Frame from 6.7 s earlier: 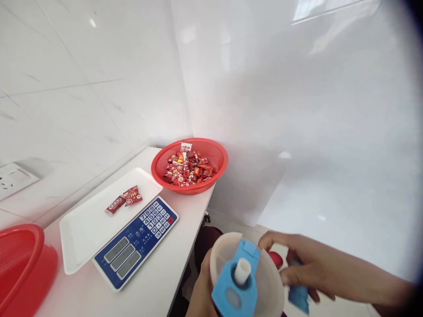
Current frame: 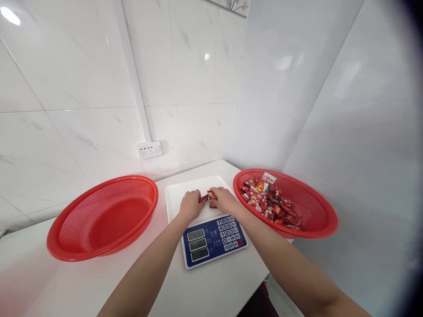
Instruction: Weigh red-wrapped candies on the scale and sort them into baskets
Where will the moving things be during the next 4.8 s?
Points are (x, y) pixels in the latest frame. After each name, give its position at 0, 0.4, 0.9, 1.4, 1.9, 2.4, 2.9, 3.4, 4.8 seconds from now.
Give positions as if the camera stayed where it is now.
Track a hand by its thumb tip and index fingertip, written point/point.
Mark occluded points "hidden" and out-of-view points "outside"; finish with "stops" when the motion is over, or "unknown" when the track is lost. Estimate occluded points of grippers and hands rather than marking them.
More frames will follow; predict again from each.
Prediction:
red candy with white edge and white print: hidden hidden hidden hidden hidden (234, 235) (234, 290) (192, 209) (193, 205)
red candy with black round label: hidden hidden hidden hidden hidden (244, 231) (244, 275) (223, 203) (218, 200)
left hand: (204, 200)/(200, 198) (201, 212)/(197, 203) (238, 243)/(232, 230) unknown
right hand: (211, 200)/(210, 190) (247, 195)/(243, 183) (289, 226)/(277, 204) (295, 217)/(282, 205) unknown

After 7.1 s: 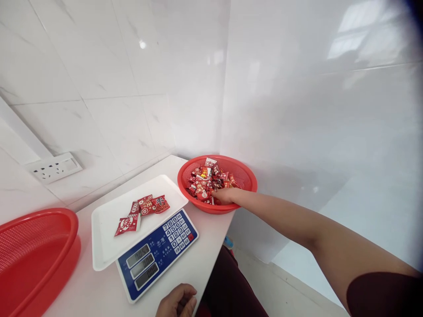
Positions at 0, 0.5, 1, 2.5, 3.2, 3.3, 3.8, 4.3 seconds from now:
small orange-red candy: hidden hidden hidden (166, 259) (139, 228) stops
small orange-red candy: hidden hidden hidden (179, 257) (156, 221) stops
right hand: (220, 206)/(212, 199) (225, 201)/(218, 199) (229, 202)/(222, 199) (175, 253)/(171, 253) (210, 257)/(208, 249) (210, 259)/(209, 252) (199, 264)/(197, 259) (197, 264)/(195, 260)

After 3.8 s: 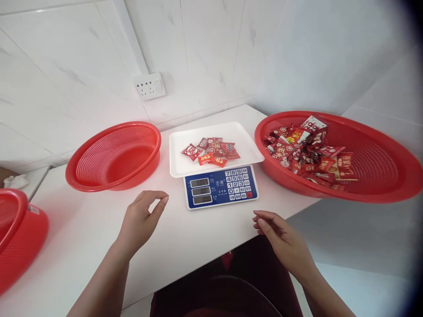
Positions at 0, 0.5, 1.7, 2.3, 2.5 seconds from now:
small orange-red candy: (205, 158) (204, 157) (268, 235) (273, 232) (272, 231)
left hand: (165, 199)/(167, 199) (200, 170)/(206, 168) (242, 243)/(242, 237) (229, 218)/(230, 212) (200, 167)/(200, 157)
right hand: (259, 218)/(252, 213) (258, 217)/(251, 212) (259, 229)/(247, 223) (263, 227)/(257, 229) (263, 225)/(255, 226)

